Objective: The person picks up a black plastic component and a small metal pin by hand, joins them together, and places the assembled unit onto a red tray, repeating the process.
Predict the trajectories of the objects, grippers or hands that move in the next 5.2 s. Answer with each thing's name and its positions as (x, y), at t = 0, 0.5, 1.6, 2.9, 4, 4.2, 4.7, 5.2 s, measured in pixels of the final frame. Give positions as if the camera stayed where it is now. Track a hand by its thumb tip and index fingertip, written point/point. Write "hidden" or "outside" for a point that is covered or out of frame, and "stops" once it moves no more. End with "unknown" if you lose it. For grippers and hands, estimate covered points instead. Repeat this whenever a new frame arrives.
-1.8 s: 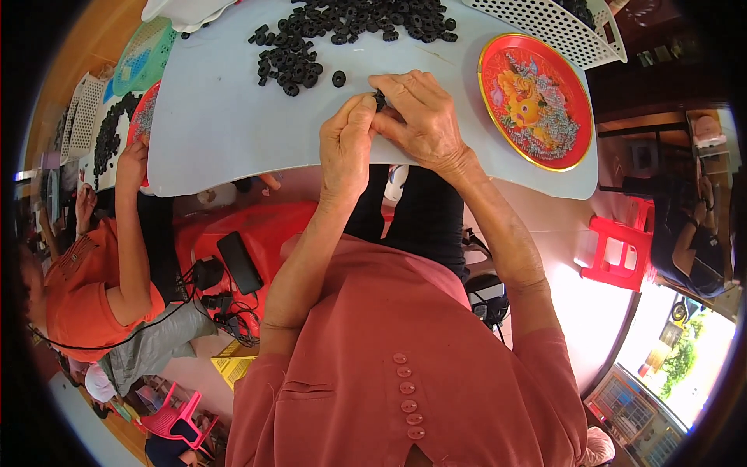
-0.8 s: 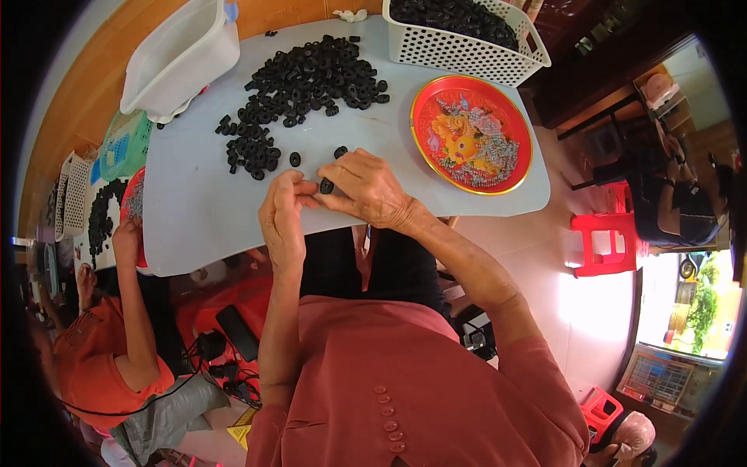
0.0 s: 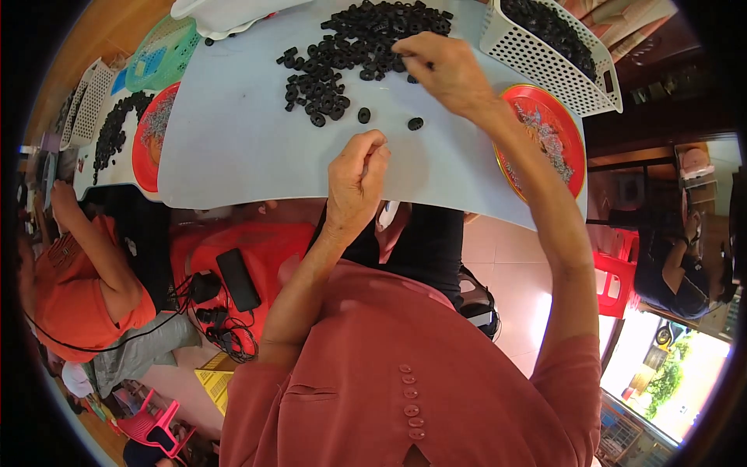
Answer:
black oval plastic component: (364, 114) (364, 114) (370, 120) (392, 144) (403, 156) (398, 154) (363, 141) (365, 138)
black oval plastic component: hidden (383, 109) (383, 109) (383, 109) (383, 109) (383, 109) (384, 95) (384, 92)
left hand: (381, 150)/(383, 141) (379, 150)/(382, 143) (365, 129)/(372, 113) (392, 153)/(393, 141) (406, 162)/(410, 151) (403, 161)/(408, 150) (364, 150)/(370, 138) (366, 146)/(371, 134)
right hand: (411, 56)/(403, 45) (405, 92)/(401, 83) (407, 168)/(403, 157) (523, 138)/(522, 128) (415, 153)/(412, 143) (412, 158)/(409, 149) (398, 114)/(389, 100) (391, 124)/(383, 113)

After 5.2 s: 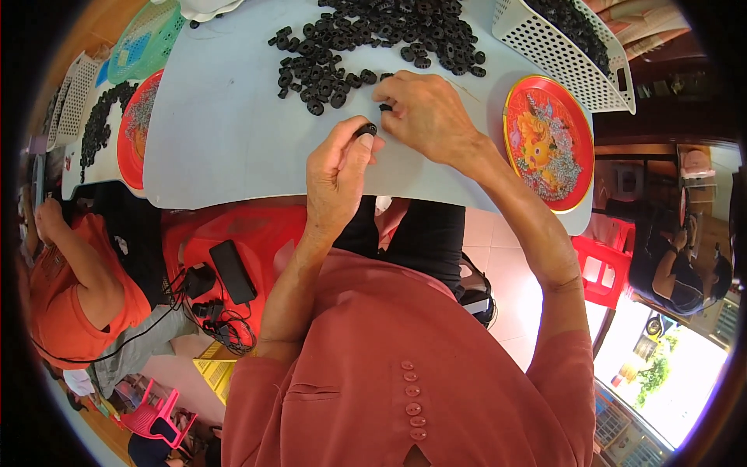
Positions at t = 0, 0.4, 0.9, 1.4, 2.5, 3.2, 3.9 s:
black oval plastic component: (366, 130) (383, 135) (396, 135) (403, 135) stops
small black plastic insert: (385, 107) (419, 128) stops
left hand: (368, 138)/(373, 124) (384, 143)/(387, 129) (393, 141)/(405, 137) (399, 141)/(406, 131) (404, 145)/(409, 131) stops
right hand: (394, 112)/(386, 100) (418, 137)/(411, 124) (422, 134)/(413, 121) (426, 136)/(415, 127) (430, 136)/(416, 130) (429, 132)/(414, 128) (427, 129)/(414, 127)

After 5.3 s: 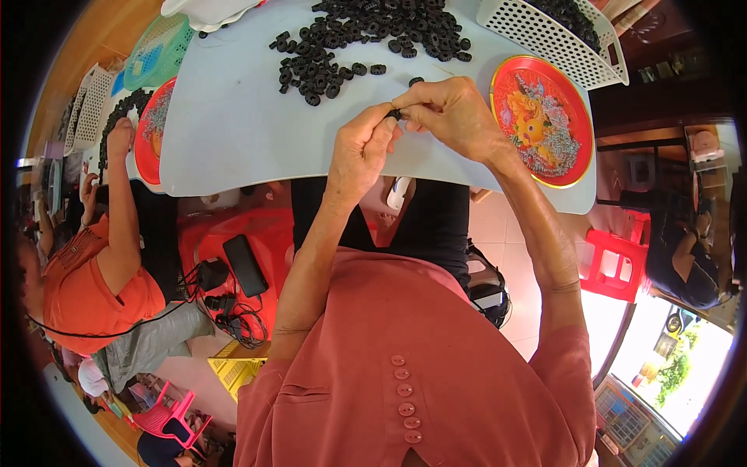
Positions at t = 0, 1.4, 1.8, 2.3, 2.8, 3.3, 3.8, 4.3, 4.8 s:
black oval plastic component: (393, 114) (391, 108) (394, 107) (402, 114) (392, 143) hidden hidden hidden hidden
black oval plastic component: (358, 69) (358, 69) (358, 69) (358, 69) (358, 69) (358, 69) (358, 64) (377, 100) (411, 108)
left hand: (391, 120)/(398, 107) (381, 112)/(396, 111) (382, 106)/(402, 117) (392, 110)/(410, 125) (344, 111)/(356, 112) (361, 118)/(365, 112) (363, 118)/(367, 112) (357, 103)/(366, 87) (402, 111)/(414, 108)
right hand: (411, 106)/(398, 108) (389, 129)/(390, 91) (390, 124)/(392, 89) (401, 131)/(402, 99) (386, 153)/(401, 133) outside (367, 71)/(359, 60) (381, 110)/(374, 97) (502, 116)/(500, 104)

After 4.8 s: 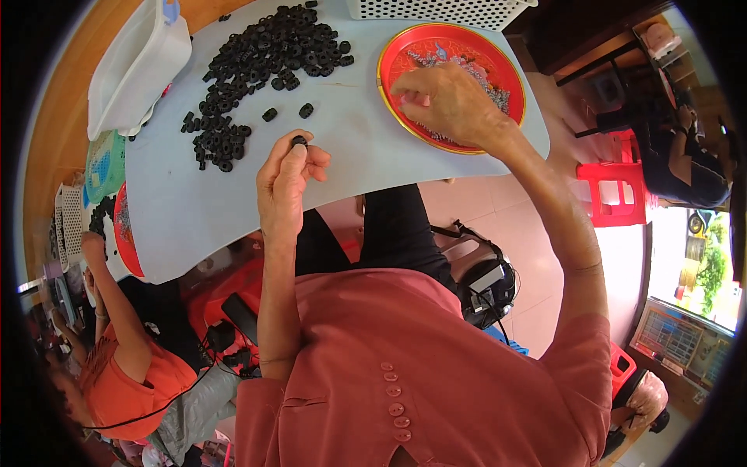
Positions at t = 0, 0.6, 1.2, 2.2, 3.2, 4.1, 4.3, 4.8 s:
black oval plastic component: (299, 142) (342, 146) (314, 151) (264, 169) (265, 166) (287, 157) (293, 154) (294, 156)
small black plastic insert: hidden hidden hidden (249, 124) (298, 139) (297, 146) (300, 145) (303, 148)
small metal pin: hidden (370, 98) (318, 141) hidden hidden hidden hidden hidden
left hand: (297, 146)/(312, 136) (340, 151)/(350, 139) (315, 155)/(330, 142) (275, 175)/(278, 161) (269, 172)/(276, 158) (293, 160)/(303, 147) (296, 159)/(305, 146) (300, 159)/(307, 145)
right hand: (404, 103)/(398, 91) (374, 99)/(369, 93) (325, 142)/(318, 139) (255, 117)/(248, 116) (310, 141)/(303, 135) (307, 147)/(298, 144) (311, 144)/(302, 143) (316, 147)/(303, 145)

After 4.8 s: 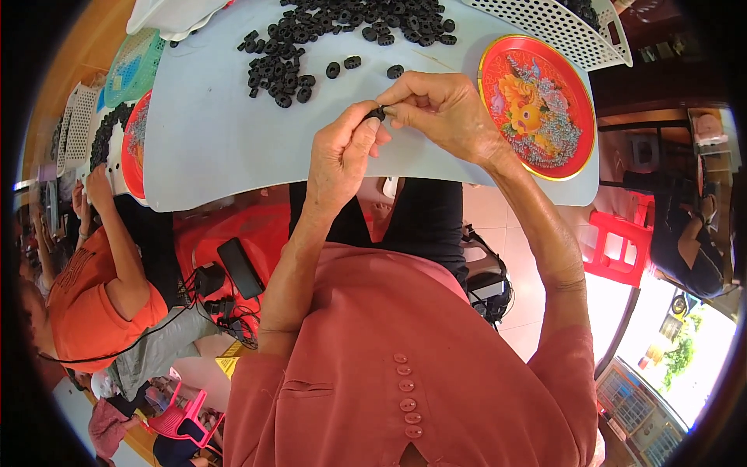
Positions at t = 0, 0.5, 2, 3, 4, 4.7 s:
right hand: (397, 113)/(384, 106) (397, 106)/(384, 103) (400, 107)/(382, 97) (393, 97)/(376, 90) (392, 101)/(376, 91) (396, 103)/(377, 91)

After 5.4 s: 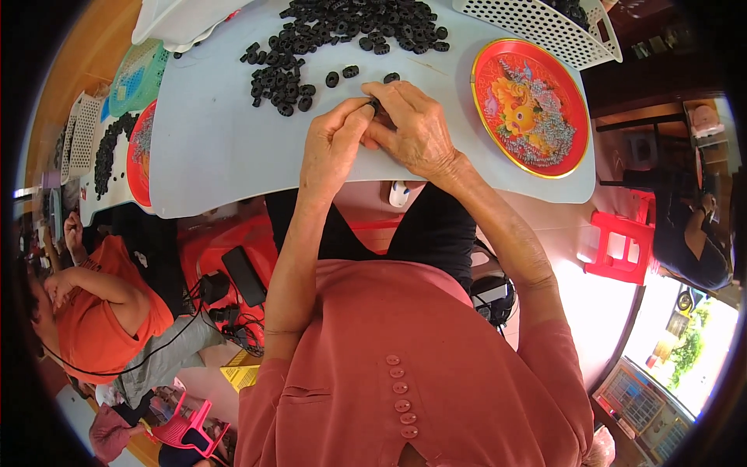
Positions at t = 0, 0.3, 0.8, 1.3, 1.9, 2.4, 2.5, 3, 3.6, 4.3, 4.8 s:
black oval plastic component: (373, 104) (367, 114) (361, 124) (377, 91) hidden hidden hidden hidden hidden hidden hidden
black oval plastic component: (350, 71) (350, 71) (350, 71) (350, 71) (350, 71) (328, 95) (328, 95) (392, 107) (407, 119) (405, 123) (357, 121)
left hand: (365, 111)/(378, 109) (357, 111)/(378, 115) (350, 118)/(368, 128) (314, 120)/(324, 114) (332, 126)/(338, 118) (319, 111)/(327, 97) (314, 103)/(337, 91) (379, 94)/(395, 105) (395, 107)/(413, 114) (404, 129)/(413, 118) (358, 128)/(369, 119)
right hand: (364, 128)/(367, 90) (362, 129)/(362, 93) (356, 141)/(359, 103) (369, 99)/(389, 77) (376, 56)/(363, 42) (342, 104)/(330, 90) (338, 111)/(328, 94) (474, 94)/(474, 79) (490, 112)/(487, 106) (419, 115)/(414, 103) (364, 106)/(358, 104)

